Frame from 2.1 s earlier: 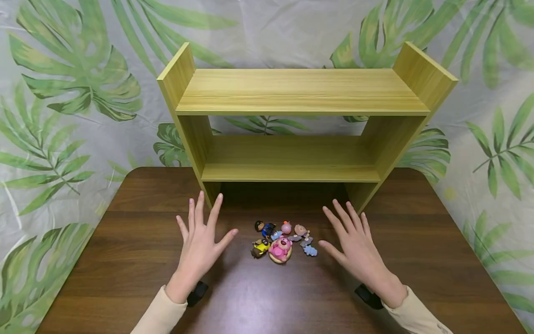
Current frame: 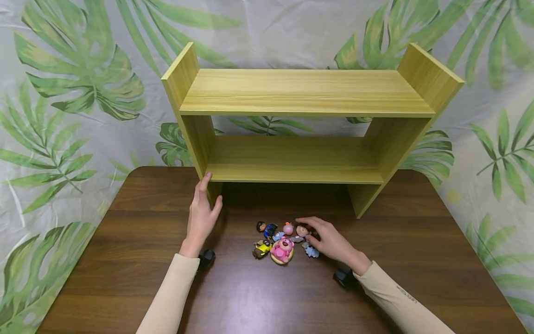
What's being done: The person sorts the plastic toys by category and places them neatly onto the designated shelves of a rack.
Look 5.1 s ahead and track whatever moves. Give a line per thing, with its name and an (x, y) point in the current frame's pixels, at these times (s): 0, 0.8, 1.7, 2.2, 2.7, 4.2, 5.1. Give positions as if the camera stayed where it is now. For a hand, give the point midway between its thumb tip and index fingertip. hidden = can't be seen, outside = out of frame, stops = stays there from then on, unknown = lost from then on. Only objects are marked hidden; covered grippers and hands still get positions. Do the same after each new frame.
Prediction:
small peach-headed figurine: (302, 231) (304, 233) (304, 225) (293, 217) (280, 204) (241, 171) (226, 159)
right hand: (303, 228) (304, 231) (302, 223) (294, 217) (280, 205) (242, 171) (228, 160)

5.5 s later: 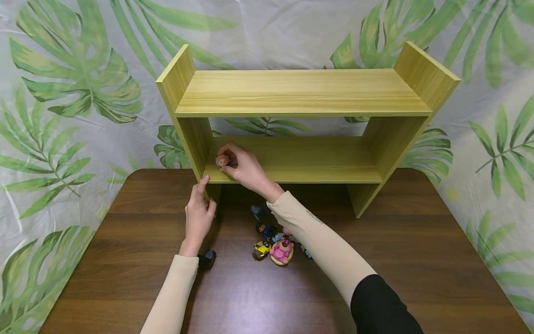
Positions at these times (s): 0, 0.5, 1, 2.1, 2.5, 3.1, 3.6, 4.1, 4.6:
right hand: (225, 162) (225, 161) (240, 162) (283, 173) (291, 180) (299, 197) (306, 215) (312, 233) (310, 242)

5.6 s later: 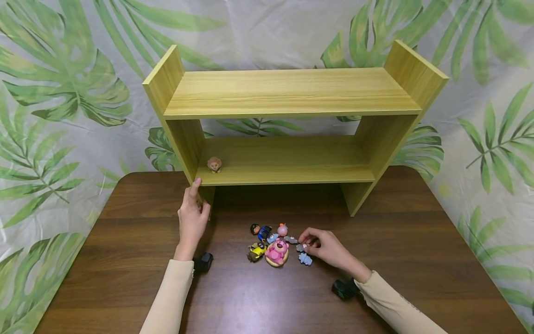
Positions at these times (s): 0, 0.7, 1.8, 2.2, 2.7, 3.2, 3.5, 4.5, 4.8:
small gray animal figurine: (302, 248) (302, 233) (294, 220) (288, 213) (282, 204) (276, 196) (270, 190) (255, 173) (251, 169)
right hand: (305, 244) (306, 230) (297, 218) (290, 210) (284, 202) (278, 194) (273, 188) (256, 171) (253, 168)

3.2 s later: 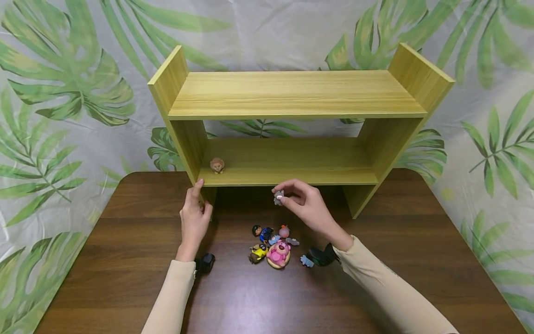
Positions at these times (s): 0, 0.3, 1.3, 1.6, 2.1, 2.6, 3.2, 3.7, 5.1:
small gray animal figurine: (279, 198) (274, 192) (258, 174) (254, 171) (250, 165) (246, 164) stops
right hand: (281, 195) (276, 190) (259, 173) (256, 169) (250, 164) (247, 164) (248, 164) (258, 165) (297, 188)

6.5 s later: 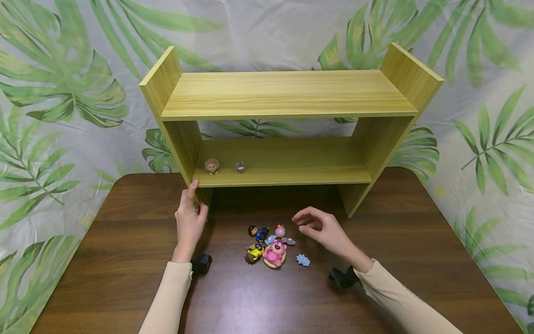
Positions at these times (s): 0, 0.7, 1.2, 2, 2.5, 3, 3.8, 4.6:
small light blue figurine: (303, 260) (303, 260) (302, 259) (301, 258) (300, 242) (300, 229) (294, 213) (289, 195)
right hand: (300, 223) (304, 244) (302, 258) (300, 258) (302, 240) (301, 226) (295, 212) (291, 193)

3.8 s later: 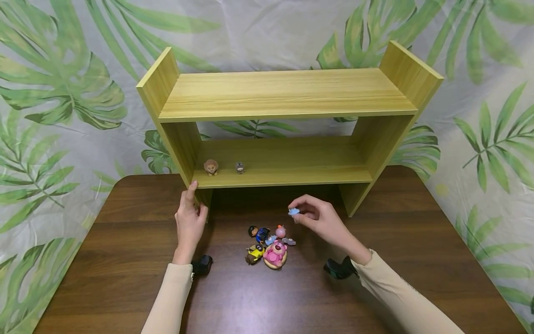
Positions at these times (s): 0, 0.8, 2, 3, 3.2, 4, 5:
small light blue figurine: (294, 213) (289, 195) (274, 174) (266, 168) stops
right hand: (295, 212) (291, 194) (277, 172) (270, 166) (269, 166) (283, 169) (295, 197)

